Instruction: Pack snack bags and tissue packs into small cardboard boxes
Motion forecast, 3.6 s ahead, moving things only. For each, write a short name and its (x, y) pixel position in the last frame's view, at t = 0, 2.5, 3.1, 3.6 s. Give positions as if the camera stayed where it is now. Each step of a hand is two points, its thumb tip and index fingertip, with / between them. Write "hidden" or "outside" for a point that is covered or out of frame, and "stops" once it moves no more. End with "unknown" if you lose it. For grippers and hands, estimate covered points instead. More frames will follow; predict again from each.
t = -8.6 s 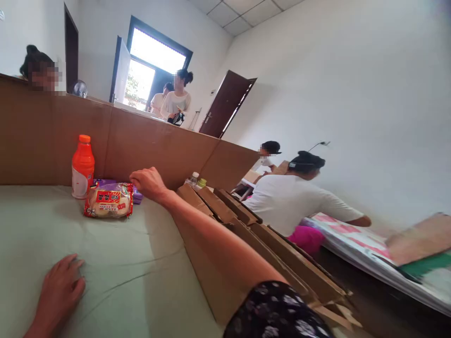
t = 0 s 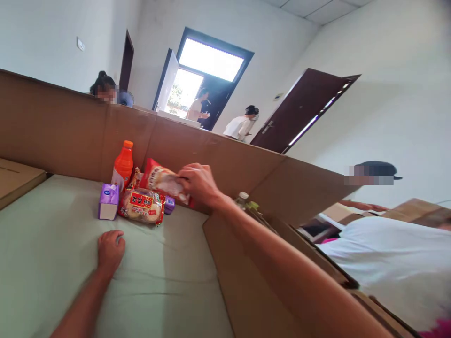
red snack bag: (166, 182) (120, 173) stops
left hand: (125, 235)/(122, 230) (166, 248)/(165, 247) (172, 260)/(170, 250) (178, 268)/(175, 263)

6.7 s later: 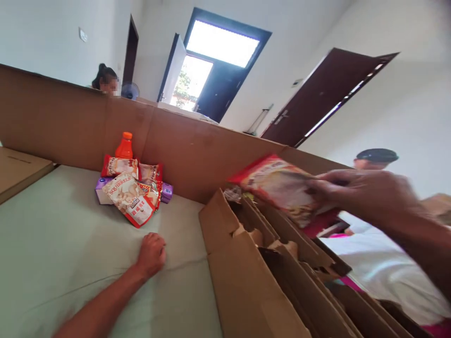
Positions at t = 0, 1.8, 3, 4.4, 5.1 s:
red snack bag: (285, 191) hidden (110, 211) (103, 174) (41, 261)
small cardboard box: (264, 296) (264, 296) (94, 269) (18, 284) (46, 285)
right hand: (305, 184)/(306, 194) outside/(337, 327) (130, 323)/(133, 279) (114, 195)/(127, 203) (78, 258)/(76, 269)

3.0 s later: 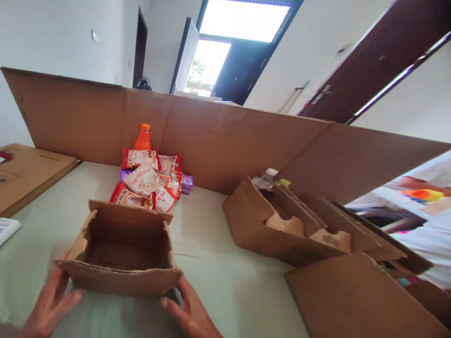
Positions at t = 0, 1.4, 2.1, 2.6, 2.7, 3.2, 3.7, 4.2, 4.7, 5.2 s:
red snack bag: (133, 198) (133, 151) (78, 238) (82, 245) (82, 245) hidden hidden hidden hidden hidden
small cardboard box: (121, 252) (67, 249) (87, 255) (83, 246) (83, 246) (86, 252) (85, 252) (97, 248) (67, 215) (47, 158)
left hand: (75, 282)/(72, 248) (34, 272)/(16, 241) (49, 254)/(54, 258) (25, 269)/(20, 238) (35, 267)/(31, 234) (48, 237)/(42, 216) (50, 243)/(55, 225) (62, 269)/(74, 237) (55, 228)/(49, 211) (45, 161)/(34, 154)
right hand: (160, 297)/(158, 261) (143, 172)/(154, 181) (109, 237)/(107, 247) (148, 240)/(142, 230) (142, 265)/(139, 232) (125, 266)/(131, 231) (117, 265)/(113, 244) (141, 254)/(130, 237) (131, 220)/(128, 211) (115, 238)/(112, 234)

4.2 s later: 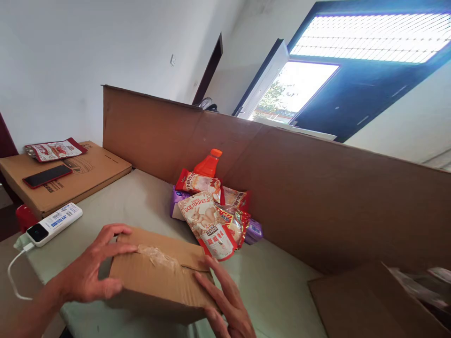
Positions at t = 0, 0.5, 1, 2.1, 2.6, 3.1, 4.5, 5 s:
small cardboard box: (161, 275) (137, 223) (117, 156) hidden hidden (121, 148) stops
small cardboard box: (363, 305) (363, 305) (363, 305) (363, 305) (363, 305) outside hidden (186, 274)
left hand: (122, 278)/(137, 248) (117, 228)/(116, 209) (114, 156)/(107, 148) (166, 227)/(166, 219) outside/(213, 325) outside/(222, 310) unknown
right hand: (203, 305)/(192, 275) (185, 247)/(180, 233) (160, 257)/(156, 250) (137, 278)/(145, 255) (277, 330)/(267, 305) outside (279, 269)/(267, 266) (223, 175)/(222, 182)

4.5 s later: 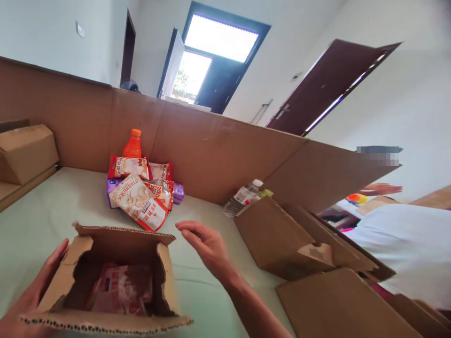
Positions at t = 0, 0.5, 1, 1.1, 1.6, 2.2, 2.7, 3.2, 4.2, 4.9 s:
red snack bag: (129, 167) (128, 170) (160, 210) (139, 259) (114, 276) (114, 290) (115, 289) (115, 289) hidden hidden
small cardboard box: hidden (127, 291) (135, 280) (131, 292) (143, 278) (140, 277) (130, 272) (121, 273) (134, 268) outside
right hand: (183, 230)/(178, 231) (142, 162)/(144, 168) (194, 220)/(192, 217) (178, 235)/(185, 239) (145, 273)/(146, 285) (150, 285)/(141, 282) (151, 270)/(139, 267) (163, 324)/(153, 267) (157, 263)/(147, 242) (117, 270)/(112, 266)

